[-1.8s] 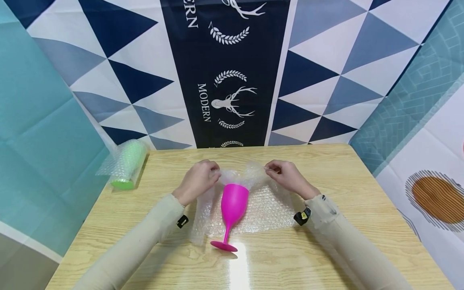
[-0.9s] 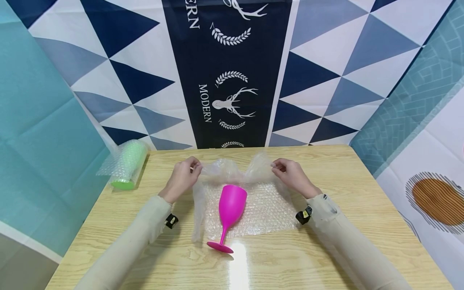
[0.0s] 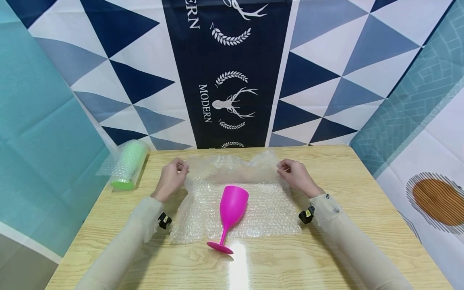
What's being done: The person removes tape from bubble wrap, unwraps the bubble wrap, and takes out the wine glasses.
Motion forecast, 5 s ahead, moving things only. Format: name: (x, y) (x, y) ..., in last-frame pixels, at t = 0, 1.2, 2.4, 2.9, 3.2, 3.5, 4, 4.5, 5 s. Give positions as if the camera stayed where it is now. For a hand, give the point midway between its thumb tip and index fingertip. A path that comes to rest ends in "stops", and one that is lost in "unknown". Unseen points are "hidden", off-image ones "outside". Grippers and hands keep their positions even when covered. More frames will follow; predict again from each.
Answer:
left hand: (195, 166) (189, 175) (205, 181) (211, 197) stops
right hand: (285, 169) (289, 172) (292, 170) (292, 171) (291, 171) (278, 190) (256, 202) (251, 200) (254, 197)

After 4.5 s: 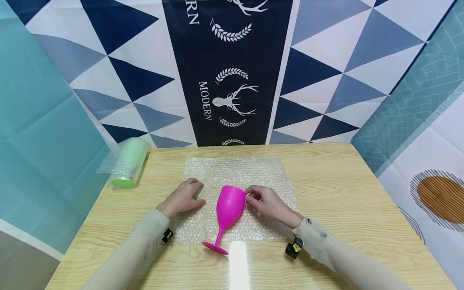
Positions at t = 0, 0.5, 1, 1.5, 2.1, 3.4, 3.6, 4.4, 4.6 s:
pink wine glass: (228, 212) (230, 207) (235, 204) (235, 201) (235, 202) (231, 201) (232, 196) (244, 181) (246, 178)
right hand: (252, 198) (255, 195) (259, 189) (259, 188) (251, 211) (232, 222) (233, 218) (246, 198) (249, 194)

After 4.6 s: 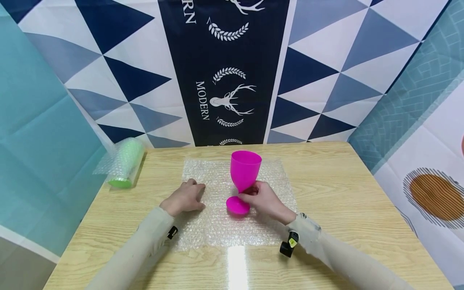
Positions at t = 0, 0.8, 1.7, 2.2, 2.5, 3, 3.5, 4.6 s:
pink wine glass: (244, 177) (246, 167) (254, 158) (257, 155) (252, 151) (241, 146) (232, 141) (220, 137)
right hand: (247, 194) (254, 182) (258, 170) (261, 166) (258, 162) (247, 157) (239, 153) (228, 149)

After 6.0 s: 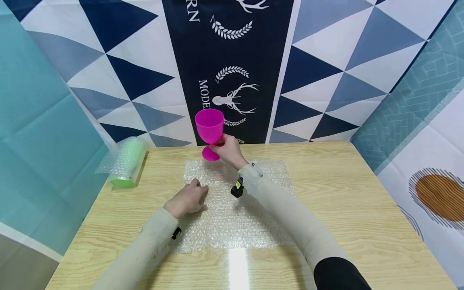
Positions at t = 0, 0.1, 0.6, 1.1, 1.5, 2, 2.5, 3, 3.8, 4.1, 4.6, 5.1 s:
right hand: (219, 145) (219, 145) (216, 146) (216, 145) (216, 144) (214, 143) (213, 145) (212, 145) (213, 145) (213, 146) (224, 148) (241, 170)

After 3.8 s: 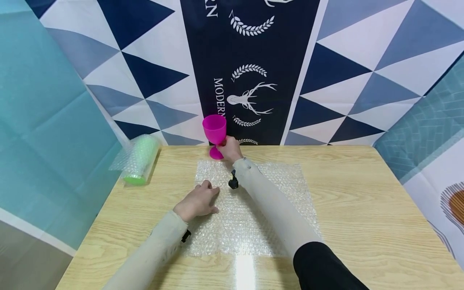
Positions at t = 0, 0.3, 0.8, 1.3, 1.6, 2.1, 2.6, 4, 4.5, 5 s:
right hand: (226, 145) (226, 145) (237, 149) (254, 173) (267, 182) (291, 192) (309, 199) (321, 213) (323, 218) (325, 216)

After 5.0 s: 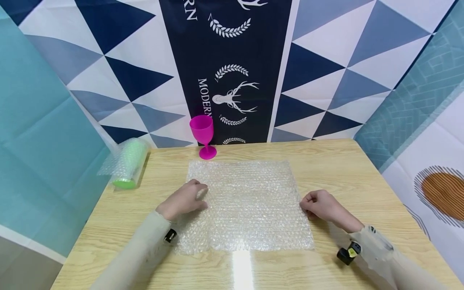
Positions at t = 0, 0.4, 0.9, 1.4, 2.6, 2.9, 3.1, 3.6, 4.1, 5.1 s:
clear bubble wrap sheet: (241, 203) (241, 203) (241, 203) (241, 204) (255, 201) (259, 199) (263, 198) (271, 194) (271, 194) (288, 187)
left hand: (214, 196) (200, 190) (188, 212) (192, 217) (205, 213) (210, 211) (214, 210) (222, 206) (225, 215) (240, 205)
right hand: (310, 207) (310, 206) (308, 208) (306, 209) (323, 203) (327, 202) (330, 200) (336, 194) (342, 204) (358, 198)

